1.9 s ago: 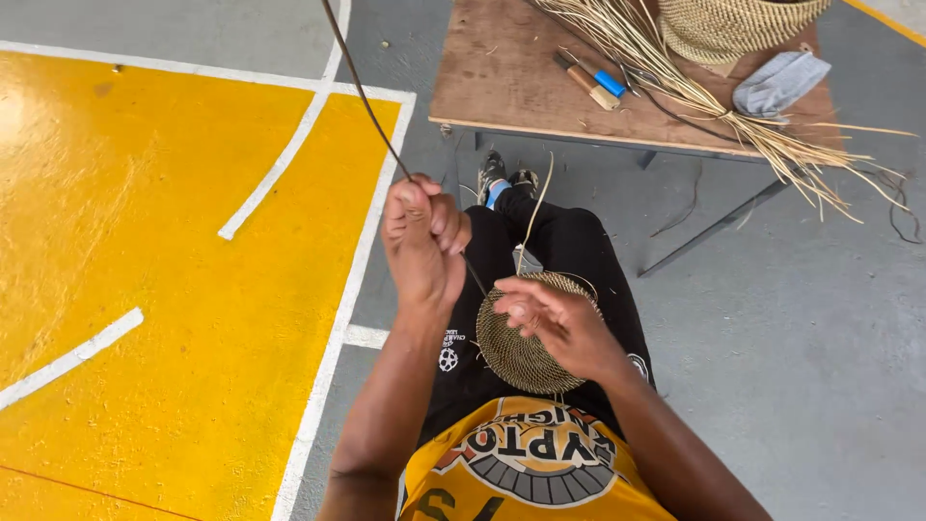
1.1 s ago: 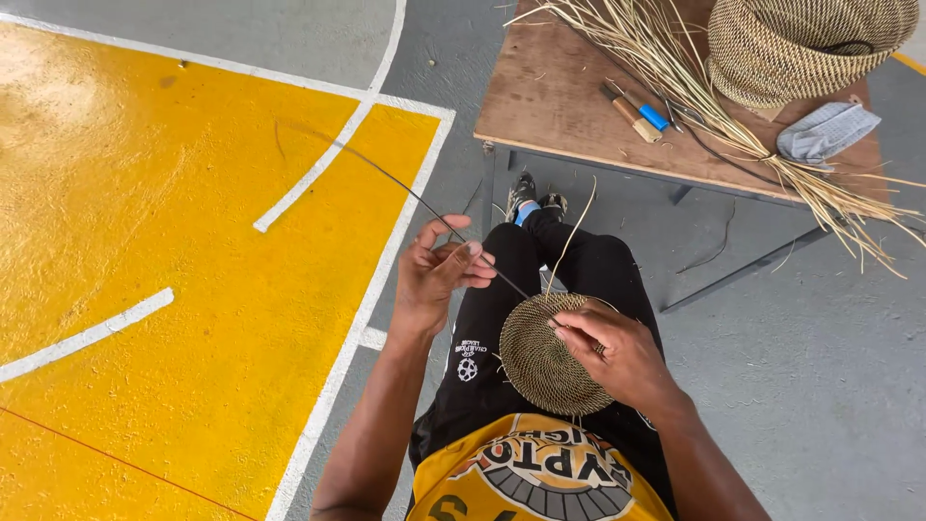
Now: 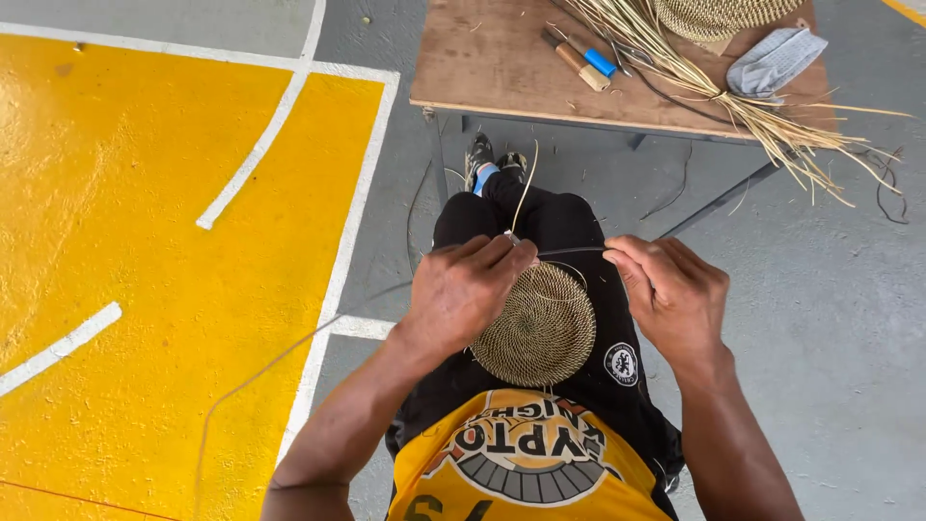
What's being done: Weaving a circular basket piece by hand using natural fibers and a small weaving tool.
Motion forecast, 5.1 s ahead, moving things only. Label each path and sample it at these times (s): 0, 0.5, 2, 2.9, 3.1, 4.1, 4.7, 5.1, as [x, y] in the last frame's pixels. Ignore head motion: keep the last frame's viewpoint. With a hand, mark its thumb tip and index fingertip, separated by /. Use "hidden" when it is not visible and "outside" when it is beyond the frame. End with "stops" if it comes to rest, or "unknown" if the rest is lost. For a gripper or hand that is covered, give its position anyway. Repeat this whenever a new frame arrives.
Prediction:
long dark fiber strand: [340, 316] [353, 374] [362, 289] [346, 347] [348, 344] [333, 353] [332, 367] [322, 357]
small wooden-handled knife: [576, 61] [576, 61] hidden [572, 217] [573, 218] [570, 231] [577, 238] [587, 250]
left hand: [524, 266]/[524, 251] [503, 272]/[500, 265] [491, 212]/[488, 204] [536, 227]/[541, 228] [538, 230]/[542, 229] [529, 243]/[527, 243] [530, 256]/[529, 257] [518, 265]/[523, 265]
right hand: [607, 252]/[613, 239] [572, 248]/[582, 238] [542, 20]/[555, 22] [558, 233]/[564, 206] [558, 234]/[566, 210] [556, 246]/[561, 217] [562, 249]/[570, 224] [581, 254]/[588, 233]

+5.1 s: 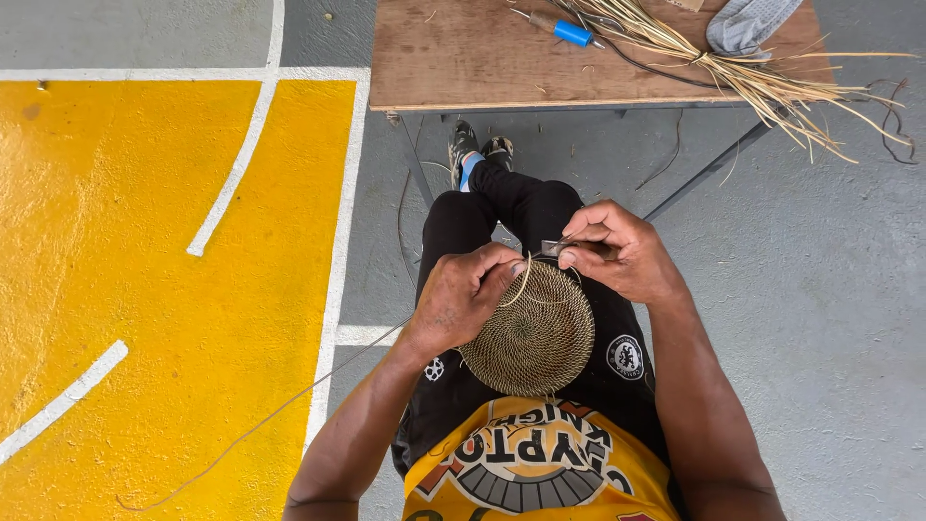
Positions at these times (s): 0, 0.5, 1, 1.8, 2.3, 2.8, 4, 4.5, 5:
long dark fiber strand: [321, 379] [332, 404] [334, 397] [332, 423] [336, 425] [333, 434] [332, 430] [310, 458] [322, 444]
small wooden-handled knife: [573, 250] [560, 248] [554, 252] [579, 234] [549, 260] [549, 256] [548, 259] [650, 220] [553, 259]
left hand: [510, 266]/[516, 265] [521, 257]/[523, 256] [522, 260]/[524, 260] [516, 268]/[517, 272] [513, 267]/[515, 271] [513, 269]/[515, 273] [507, 278]/[509, 282] [478, 286]/[481, 290] [507, 280]/[508, 285]
right hand: [577, 247]/[581, 225] [555, 254]/[560, 223] [548, 255]/[552, 228] [569, 239]/[573, 221] [537, 262]/[542, 242] [542, 259]/[536, 241] [539, 259]/[538, 242] [625, 199]/[629, 186] [541, 263]/[541, 247]

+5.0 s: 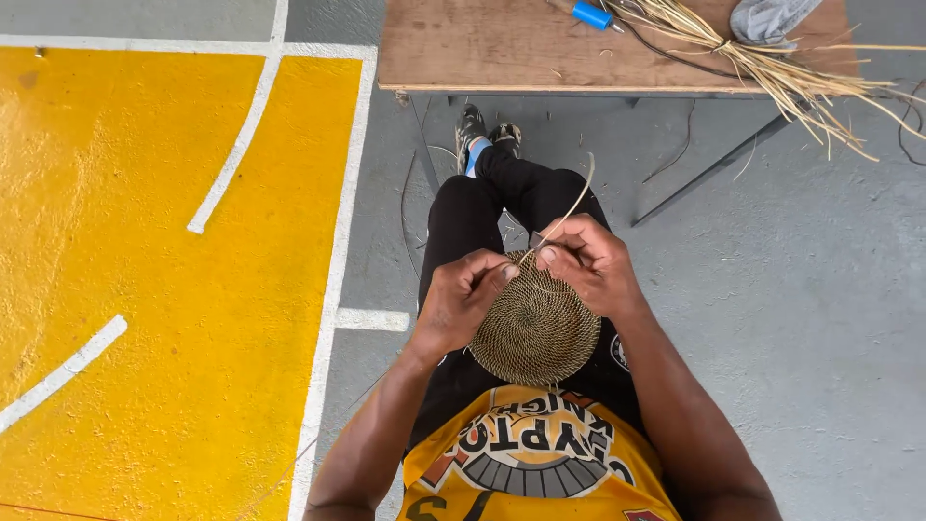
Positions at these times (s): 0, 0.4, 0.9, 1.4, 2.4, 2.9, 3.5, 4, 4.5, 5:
long dark fiber strand: [321, 434] [328, 427] [297, 409] [324, 405] [348, 374] [345, 336] [335, 354] [329, 364] [325, 356] [325, 308]
small wooden-handled knife: [558, 249] [561, 249] [665, 174] [530, 230] [520, 13] [559, 17] stops
left hand: [511, 271]/[512, 275] [508, 274]/[511, 279] [447, 276]/[449, 278] [480, 256]/[485, 256] [480, 250]/[488, 232] [495, 237]/[499, 232] [499, 261]/[500, 251] [486, 258]/[487, 247] [485, 249]/[494, 231] [506, 256]/[506, 249]
right hand: [546, 253]/[547, 237] [550, 256]/[551, 241] [658, 156]/[661, 140] [530, 237]/[524, 219] [519, 28]/[517, 15] [576, 214]/[572, 203] [592, 225]/[589, 203] [594, 248]/[574, 241] [533, 258]/[529, 243] [542, 268]/[538, 253]

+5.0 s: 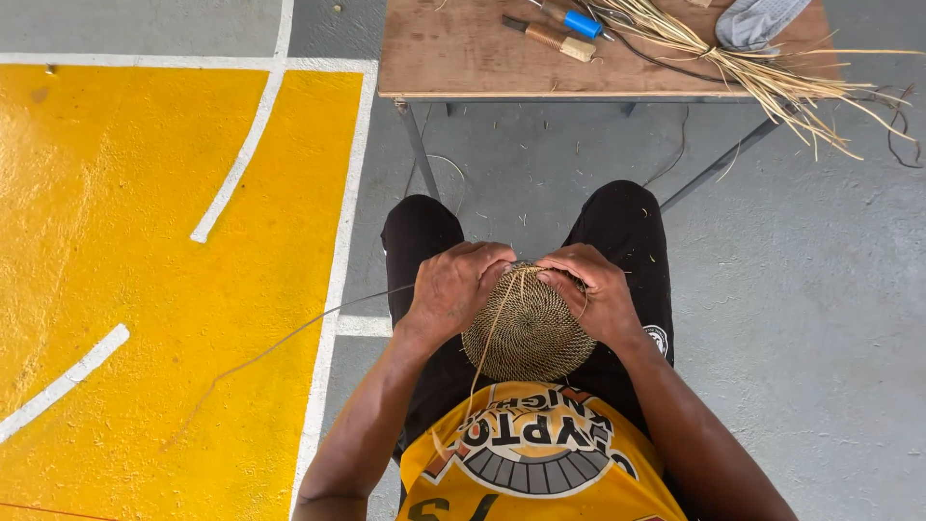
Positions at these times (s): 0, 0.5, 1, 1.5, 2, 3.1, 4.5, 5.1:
long dark fiber strand: [327, 313] [330, 313] [328, 335] [334, 327] [330, 348] [335, 369] [328, 348] [329, 337]

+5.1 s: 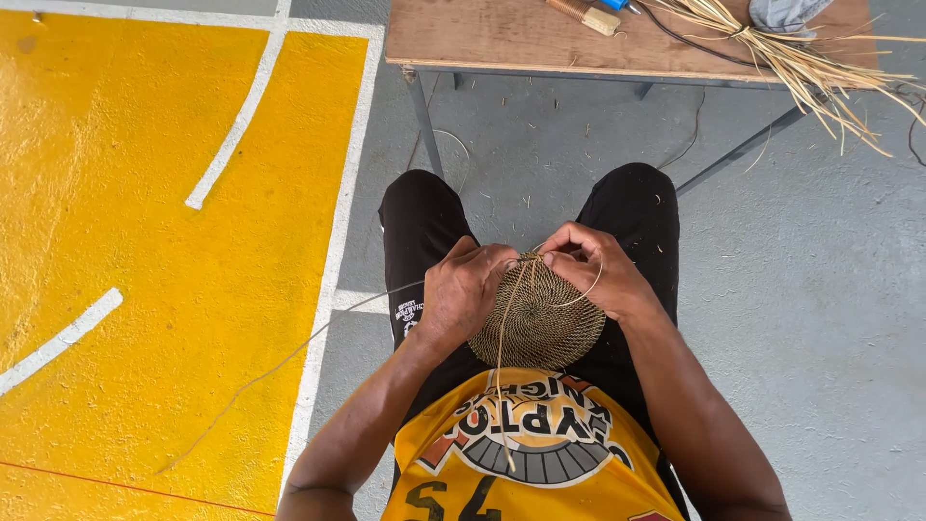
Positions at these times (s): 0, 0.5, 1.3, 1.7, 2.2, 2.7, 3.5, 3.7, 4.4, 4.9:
long dark fiber strand: [330, 324] [328, 315] [329, 327] [324, 328] [328, 325] [329, 325] [329, 308] [329, 302] [327, 274] [336, 290]
left hand: [508, 263]/[511, 256] [512, 262]/[511, 256] [509, 261]/[512, 257] [506, 266]/[508, 260] [509, 265]/[511, 261] [508, 261]/[511, 256] [520, 257]/[516, 252] [521, 252]/[517, 247] stops

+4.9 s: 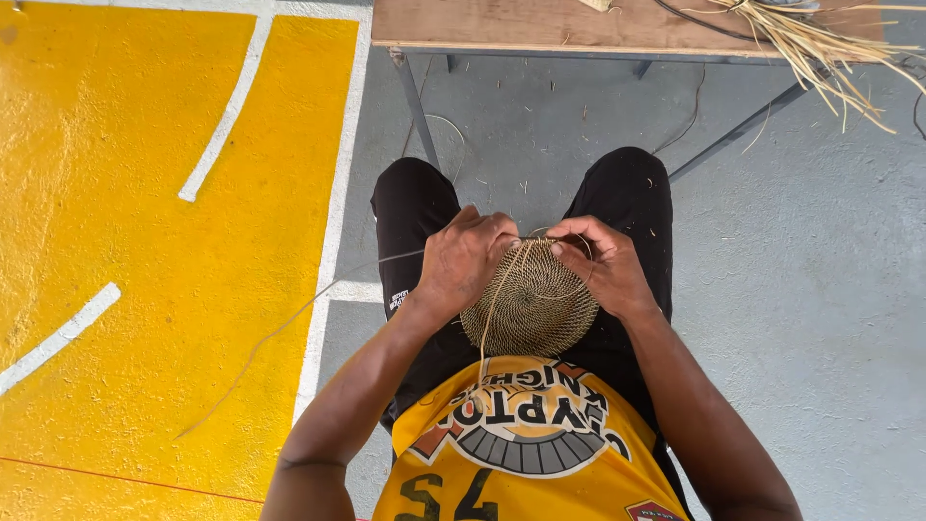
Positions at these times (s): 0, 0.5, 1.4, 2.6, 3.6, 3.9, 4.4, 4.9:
long dark fiber strand: [330, 285] [332, 288] [326, 276] [337, 294] [337, 280] [331, 292] [336, 344] [314, 345]
left hand: [519, 240]/[510, 238] [525, 250]/[524, 238] [530, 257]/[524, 246] [527, 244]/[522, 238] [528, 245]/[539, 226] [524, 258]/[502, 243] [522, 264]/[501, 260] [526, 263]/[508, 258]
right hand: [554, 252]/[550, 238] [557, 252]/[555, 236] [545, 259]/[547, 243] [560, 218]/[544, 219] [544, 248]/[550, 236] [550, 252]/[558, 247] stops

